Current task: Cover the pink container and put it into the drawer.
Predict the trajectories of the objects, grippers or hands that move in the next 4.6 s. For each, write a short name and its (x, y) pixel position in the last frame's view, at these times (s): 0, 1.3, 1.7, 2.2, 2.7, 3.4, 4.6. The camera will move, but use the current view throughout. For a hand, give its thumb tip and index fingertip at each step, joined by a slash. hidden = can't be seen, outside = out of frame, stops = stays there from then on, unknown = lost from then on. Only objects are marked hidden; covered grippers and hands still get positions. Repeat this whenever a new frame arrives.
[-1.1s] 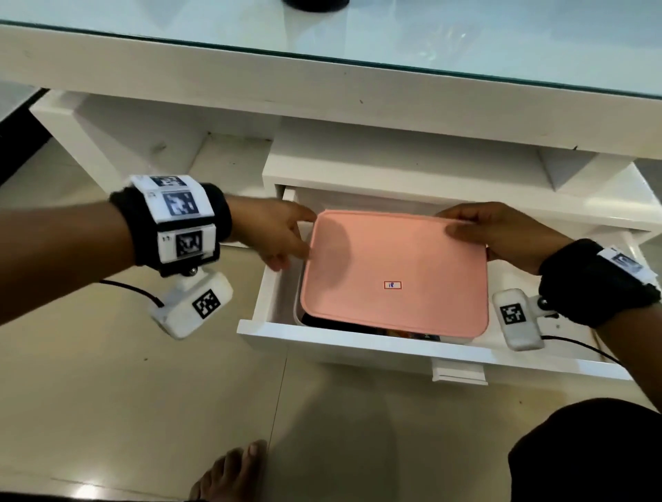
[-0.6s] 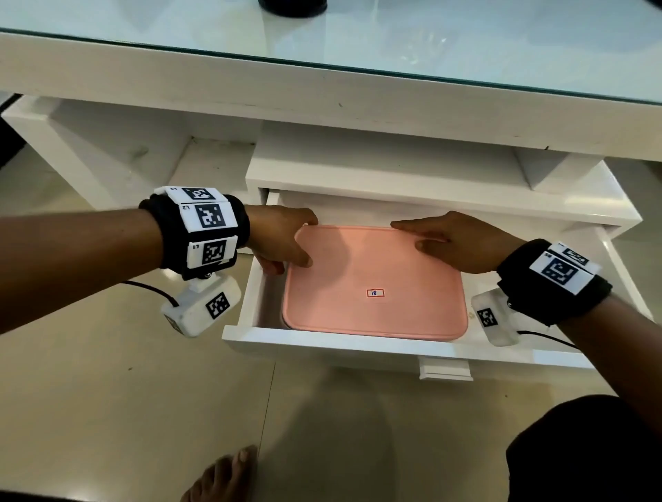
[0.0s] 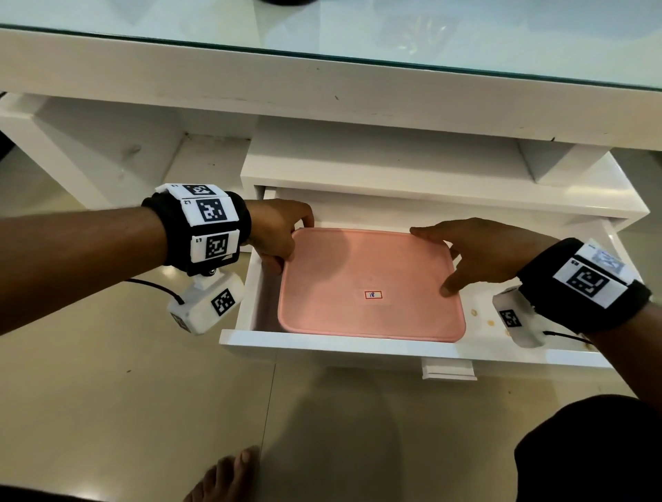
pink container lid: (372, 284) (369, 275) (369, 276) (370, 276) (371, 277) (369, 278) (381, 209)
white drawer: (440, 303) (440, 303) (440, 303) (440, 303) (440, 303) (440, 303) (427, 241)
left hand: (288, 258)/(309, 232) (295, 313)/(306, 217) (293, 315)/(305, 219) (292, 313)/(315, 225) (293, 317)/(321, 220) (296, 315)/(321, 224) (309, 233)/(348, 186)
right hand: (441, 293)/(413, 230) (442, 328)/(415, 227) (439, 330)/(416, 225) (448, 334)/(437, 225) (453, 330)/(438, 226) (452, 330)/(438, 218) (407, 237)/(417, 195)

